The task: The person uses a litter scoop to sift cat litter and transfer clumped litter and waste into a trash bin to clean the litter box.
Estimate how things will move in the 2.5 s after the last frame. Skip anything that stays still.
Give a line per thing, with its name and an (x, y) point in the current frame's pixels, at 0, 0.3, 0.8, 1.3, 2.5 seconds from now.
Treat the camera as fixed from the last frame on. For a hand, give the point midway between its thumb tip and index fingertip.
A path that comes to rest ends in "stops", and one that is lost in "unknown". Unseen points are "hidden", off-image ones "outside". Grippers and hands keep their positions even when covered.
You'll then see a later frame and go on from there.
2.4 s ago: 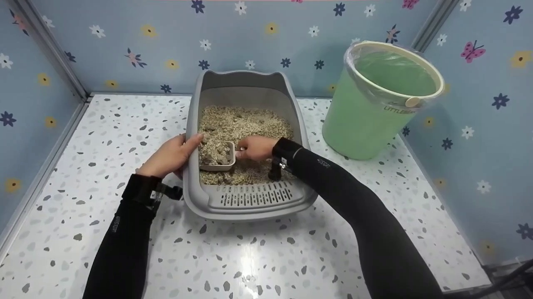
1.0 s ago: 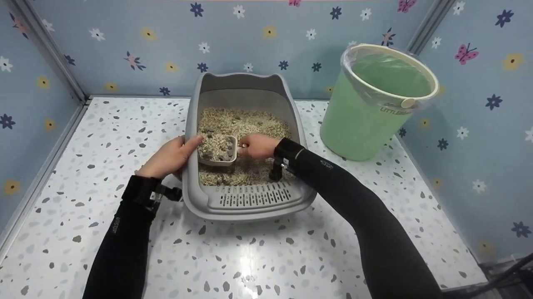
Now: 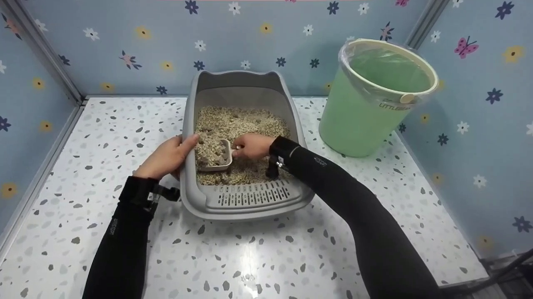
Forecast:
white slotted litter scoop: (219, 154) (218, 155) (218, 155) (219, 155) (242, 115)
bunch of gray litter clumps: hidden hidden (214, 153) (216, 153) (240, 113)
right hand: (230, 151) (230, 151) (231, 153) (230, 153) (252, 127)

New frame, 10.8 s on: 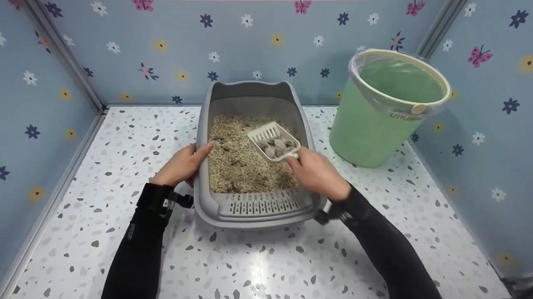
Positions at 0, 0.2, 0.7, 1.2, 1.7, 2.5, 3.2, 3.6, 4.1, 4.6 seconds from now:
white slotted litter scoop: hidden hidden (259, 141) (271, 148) (271, 146) (307, 108) (373, 69) (392, 68) (395, 71) (394, 76)
bunch of gray litter clumps: hidden hidden (260, 145) (272, 152) (272, 149) (309, 111) (372, 71) (390, 70) (394, 76) (389, 80)

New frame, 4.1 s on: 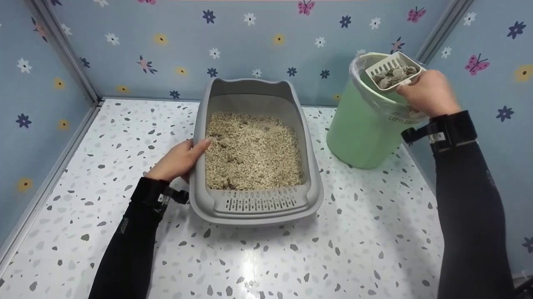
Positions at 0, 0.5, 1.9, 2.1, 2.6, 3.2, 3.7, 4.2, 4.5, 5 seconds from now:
white slotted litter scoop: (396, 73) (394, 77) (321, 91) (290, 118) (281, 140) (280, 138) (272, 138) (266, 139) (260, 142) (249, 144)
right hand: (392, 89) (400, 94) (333, 105) (304, 123) (293, 124) (280, 115) (275, 117) (276, 122) (269, 128) (256, 136)

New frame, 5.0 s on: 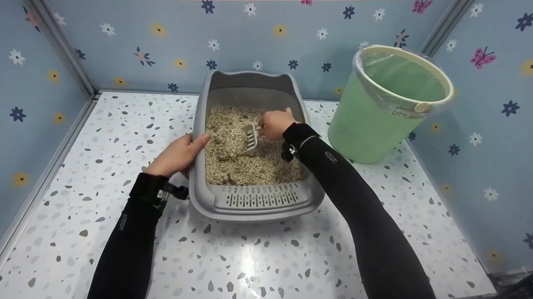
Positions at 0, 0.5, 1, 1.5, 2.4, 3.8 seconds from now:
white slotted litter scoop: (249, 139) (239, 141) (232, 141) (231, 141) (228, 141) (253, 117)
right hand: (256, 130) (245, 135) (243, 137) (243, 136) (240, 137) (261, 132)

